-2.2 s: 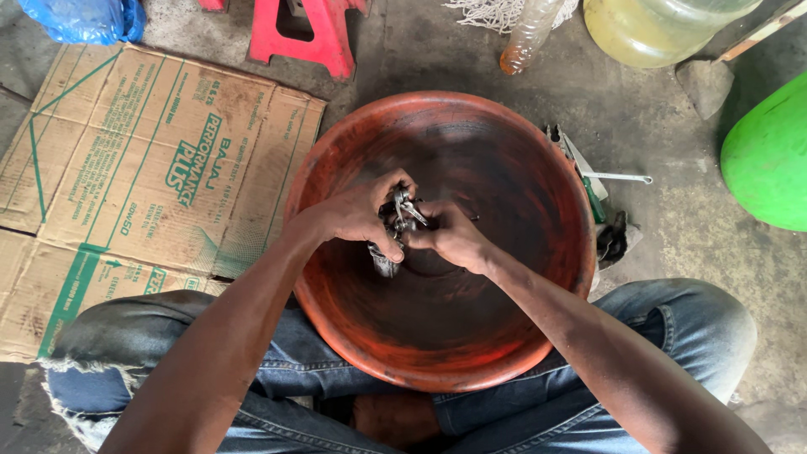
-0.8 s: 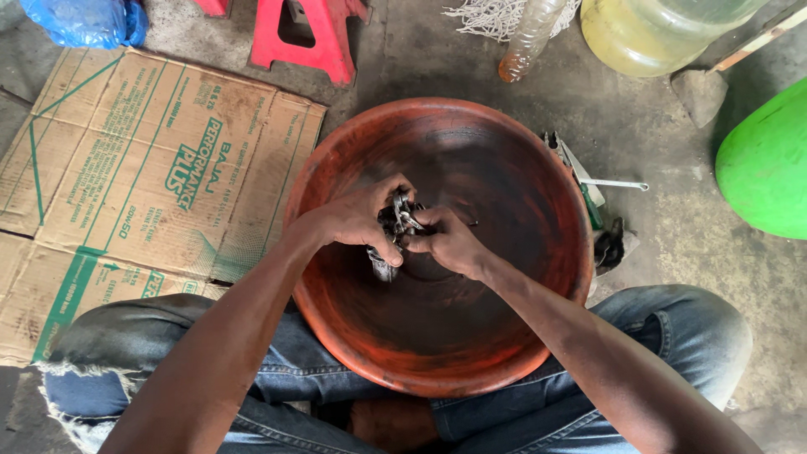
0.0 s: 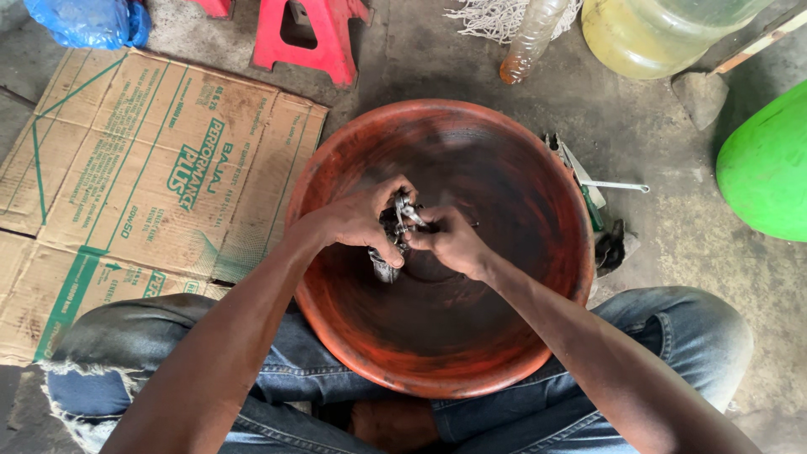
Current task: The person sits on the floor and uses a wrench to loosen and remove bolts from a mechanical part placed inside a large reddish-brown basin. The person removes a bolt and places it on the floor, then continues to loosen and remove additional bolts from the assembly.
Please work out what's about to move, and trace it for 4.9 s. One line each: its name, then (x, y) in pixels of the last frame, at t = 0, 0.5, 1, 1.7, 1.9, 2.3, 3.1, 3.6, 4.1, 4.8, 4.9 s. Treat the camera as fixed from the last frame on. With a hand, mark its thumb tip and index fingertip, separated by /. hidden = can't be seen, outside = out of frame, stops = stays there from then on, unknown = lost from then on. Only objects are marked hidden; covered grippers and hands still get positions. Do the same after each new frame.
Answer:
metal carburetor body: (392, 237) (395, 239) (409, 236) (404, 229) (405, 230) (404, 228) (412, 225) (417, 219) stops
small silver wrench: (414, 216) (453, 193) (451, 198) (456, 186) (448, 197) (430, 180) (449, 166) (454, 150) (528, 106) (446, 71) (450, 74)
metal fitting with white plastic end: hidden hidden hidden (422, 196) (423, 195) (420, 191) (436, 183) (428, 172) (493, 122) (442, 94) (444, 95)
left hand: (395, 266)/(411, 203) (413, 224)/(418, 203) (425, 219)/(407, 195) (395, 186)/(379, 174) (393, 186)/(381, 170) (393, 183)/(380, 160) (400, 187)/(383, 192) (397, 184)/(383, 187) (399, 184)/(379, 190) (407, 188)/(388, 190) (406, 188)/(386, 193)
right hand: (404, 241)/(400, 238) (457, 218)/(447, 210) (443, 219)/(454, 217) (458, 189)/(447, 181) (460, 195)/(456, 195) (423, 204)/(431, 195) (436, 180)/(442, 182) (438, 164)/(440, 161) (516, 98)/(505, 108) (434, 68)/(422, 75) (438, 79)/(438, 84)

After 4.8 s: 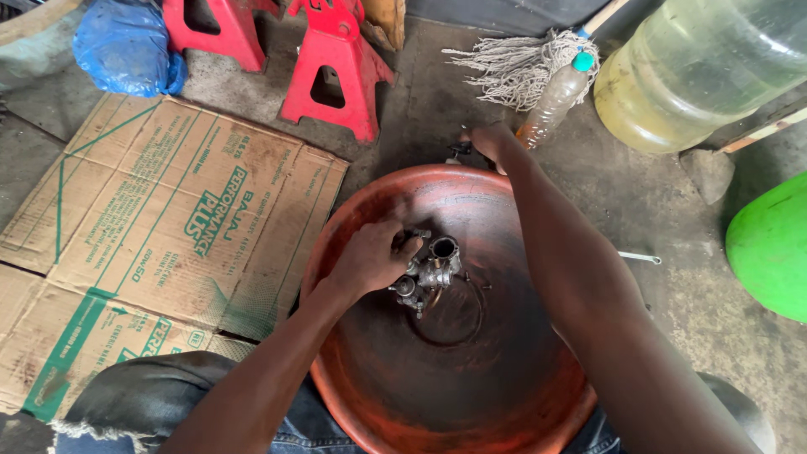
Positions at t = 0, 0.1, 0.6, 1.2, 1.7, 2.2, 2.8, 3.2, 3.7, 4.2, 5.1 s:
metal carburetor body: (425, 270) (426, 271) (424, 267) (422, 266) (426, 269) (432, 269) (434, 269) (437, 270) (440, 274) (444, 274) (441, 267)
small silver wrench: (464, 134) (467, 135) (485, 226) (460, 257) (464, 253) (473, 248) (474, 276) (471, 279) (478, 279) (461, 277) (451, 256)
metal fitting with white plastic end: (459, 154) (461, 154) (446, 143) stops
left hand: (420, 244)/(400, 243) (420, 243)/(399, 246) (412, 254)/(393, 244) (414, 248)/(407, 230) (426, 253)/(417, 238) (435, 258)/(422, 232) (434, 251)/(432, 232) (434, 244)/(427, 237) (436, 248)/(430, 242) (436, 250)/(427, 242) (427, 229)/(421, 240)
right hand: (453, 130)/(441, 135) (455, 139)/(455, 143) (487, 235)/(466, 211) (467, 265)/(466, 268) (470, 255)/(471, 266) (481, 246)/(476, 249) (472, 266)/(465, 270) (472, 266)/(460, 264) (469, 262)/(463, 259) (465, 269)/(465, 265) (461, 249)/(449, 252)

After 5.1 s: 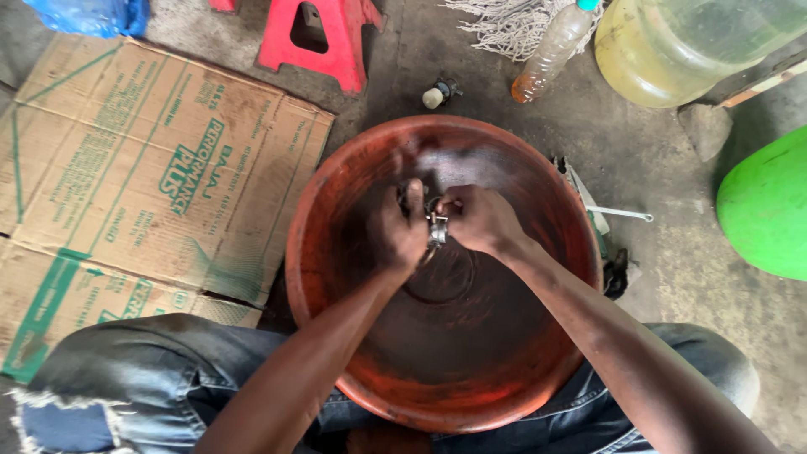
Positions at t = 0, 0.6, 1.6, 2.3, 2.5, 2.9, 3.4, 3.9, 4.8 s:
metal carburetor body: (432, 227) (445, 230) (445, 234) (440, 233) (440, 232) (426, 231) (423, 234) (425, 236) (426, 243)
small silver wrench: (443, 216) (466, 196) (454, 186) (452, 206) (453, 202) (437, 193) (435, 201) (442, 200) (442, 217)
left hand: (418, 187)/(411, 200) (439, 206)/(428, 207) (449, 201)/(439, 196) (441, 192)/(436, 195) (445, 196)/(436, 198) (441, 196)/(448, 186) (437, 199)/(440, 191) (436, 204)/(442, 196) (446, 204)/(448, 200)
right hand: (452, 209)/(440, 212) (455, 206)/(453, 192) (455, 191)/(450, 173) (456, 194)/(445, 195) (462, 193)/(445, 194) (432, 181)/(420, 178) (427, 168)/(449, 179) (449, 165)/(463, 181) (435, 167)/(464, 185)

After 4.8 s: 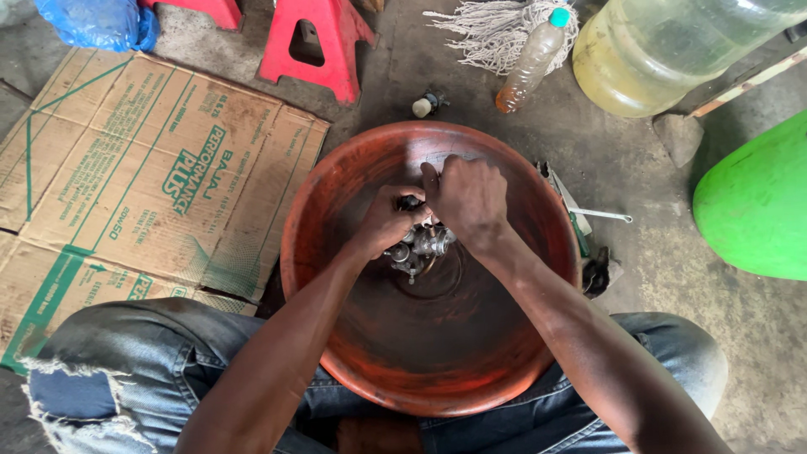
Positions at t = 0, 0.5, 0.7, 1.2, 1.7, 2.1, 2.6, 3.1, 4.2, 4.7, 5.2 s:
small silver wrench: (431, 218) (430, 220) (431, 216) (431, 196) (432, 204) (428, 194) (430, 202) (437, 196) (434, 212) (426, 196) (425, 201)
right hand: (424, 171)/(452, 188) (424, 171)/(448, 193) (423, 172)/(452, 190) (424, 170)/(444, 189) (420, 178)/(442, 197) (425, 179)/(423, 178) (426, 179)/(433, 186) (432, 175)/(420, 180) (436, 166)/(448, 181) (418, 183)/(407, 185) (408, 181)/(435, 191)

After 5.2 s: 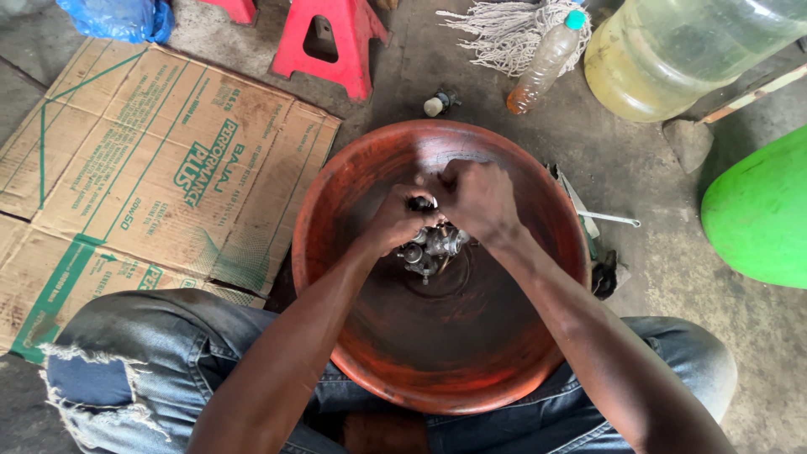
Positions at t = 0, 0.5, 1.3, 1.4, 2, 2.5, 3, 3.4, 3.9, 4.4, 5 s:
small silver wrench: (434, 201) (435, 186) (435, 198) (433, 198) (433, 198) (440, 194) (443, 178) (435, 191) (437, 195) (432, 180) (441, 198)
right hand: (418, 179)/(444, 190) (418, 176)/(443, 186) (422, 192)/(421, 185) (420, 190)/(422, 186) (431, 180)/(436, 190) (429, 174)/(421, 180) (428, 169)/(451, 184) (430, 168)/(432, 172) (426, 177)/(421, 185) (424, 178)/(444, 192) (428, 173)/(435, 179)

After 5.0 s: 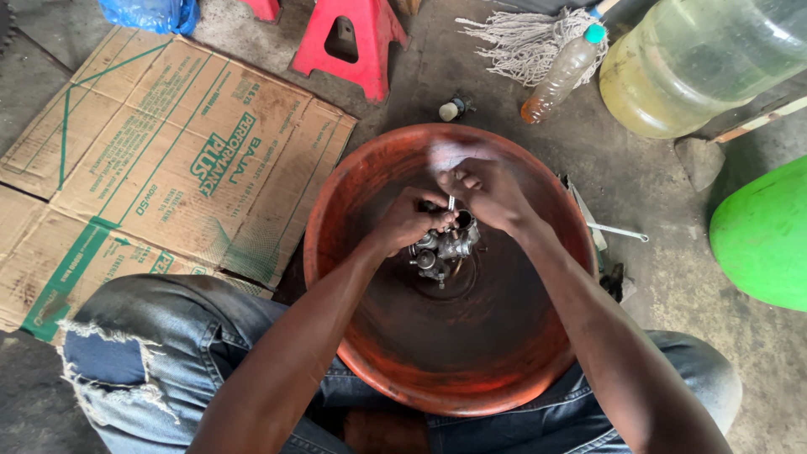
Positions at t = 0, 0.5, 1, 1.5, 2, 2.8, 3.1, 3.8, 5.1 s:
left hand: (460, 215)/(461, 212) (461, 217)/(463, 209) (454, 227)/(455, 212) (450, 228)/(457, 211) (451, 226)/(453, 202) (459, 218)/(456, 209) (458, 219)/(460, 211) (454, 223)/(457, 213) (442, 235)/(453, 213)
right hand: (440, 177)/(445, 183) (451, 172)/(462, 190) (438, 181)/(434, 194) (436, 179)/(450, 193) (442, 179)/(457, 193) (447, 173)/(468, 191) (451, 170)/(460, 183) (442, 186)/(448, 189) (447, 184)/(443, 186)

